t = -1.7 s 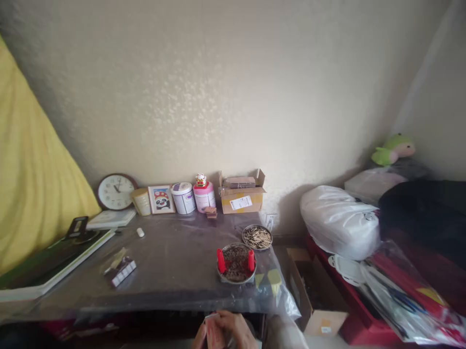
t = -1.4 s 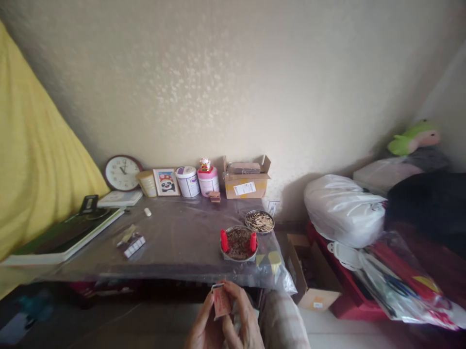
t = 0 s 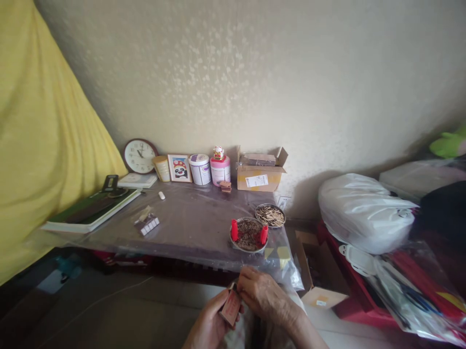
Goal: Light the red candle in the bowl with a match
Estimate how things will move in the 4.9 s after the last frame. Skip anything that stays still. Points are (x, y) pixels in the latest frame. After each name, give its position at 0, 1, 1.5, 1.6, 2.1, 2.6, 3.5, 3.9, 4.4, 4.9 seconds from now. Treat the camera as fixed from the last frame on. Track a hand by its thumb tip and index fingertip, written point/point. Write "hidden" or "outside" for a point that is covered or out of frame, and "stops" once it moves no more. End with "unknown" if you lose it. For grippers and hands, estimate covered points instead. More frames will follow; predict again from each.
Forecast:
small reddish-brown matchbox: (231, 306) (231, 307) (229, 303) (229, 303) (228, 302) (226, 295) stops
left hand: (229, 290)/(238, 296) (229, 290)/(238, 294) (227, 289)/(235, 293) (228, 288)/(235, 293) (225, 287)/(234, 291) (222, 284)/(229, 272) stops
right hand: (241, 288)/(241, 297) (249, 292)/(242, 295) (243, 283)/(236, 288) (242, 283)/(235, 287) (238, 287)/(232, 292) (248, 268)/(248, 269) (227, 317)/(233, 274) (231, 313)/(236, 274) stops

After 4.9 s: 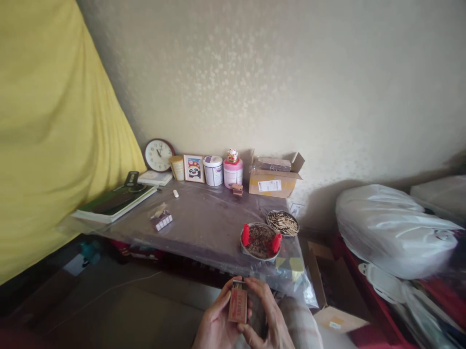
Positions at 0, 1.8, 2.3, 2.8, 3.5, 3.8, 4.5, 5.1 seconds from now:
small reddish-brown matchbox: (238, 302) hidden hidden (248, 289) (250, 280) (251, 278) (252, 279) (245, 278)
wooden matchstick: hidden (264, 277) (260, 280) (255, 284) (265, 274) (262, 266) (262, 274) (287, 259)
right hand: (241, 326)/(248, 284) (279, 285)/(274, 277) unknown

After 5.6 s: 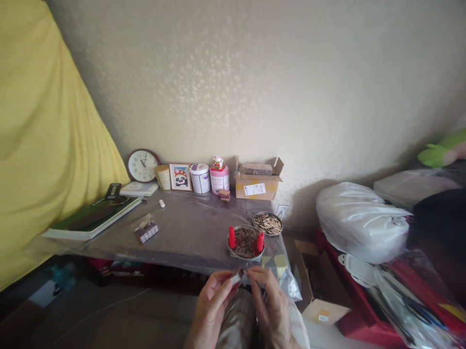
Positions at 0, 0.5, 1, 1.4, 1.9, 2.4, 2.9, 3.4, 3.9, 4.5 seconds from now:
small reddish-brown matchbox: (237, 276) (232, 277) (226, 278) (224, 279) stops
wooden matchstick: (245, 271) (258, 261) (272, 250) (274, 246) (272, 242) (269, 238) (268, 236) (267, 235) (267, 235) (275, 235)
left hand: (230, 277)/(235, 274) (227, 277)/(230, 277) (222, 279)/(222, 278) (218, 281)/(221, 276) (216, 280)/(219, 276) stops
right hand: (254, 281)/(249, 278) (263, 265)/(259, 262) (280, 254)/(276, 256) (280, 252)/(277, 252) (278, 245)/(276, 245) (276, 242)/(276, 242) (274, 238)/(273, 240) (272, 239)/(272, 240) (272, 238)/(272, 240) (282, 237)/(281, 240)

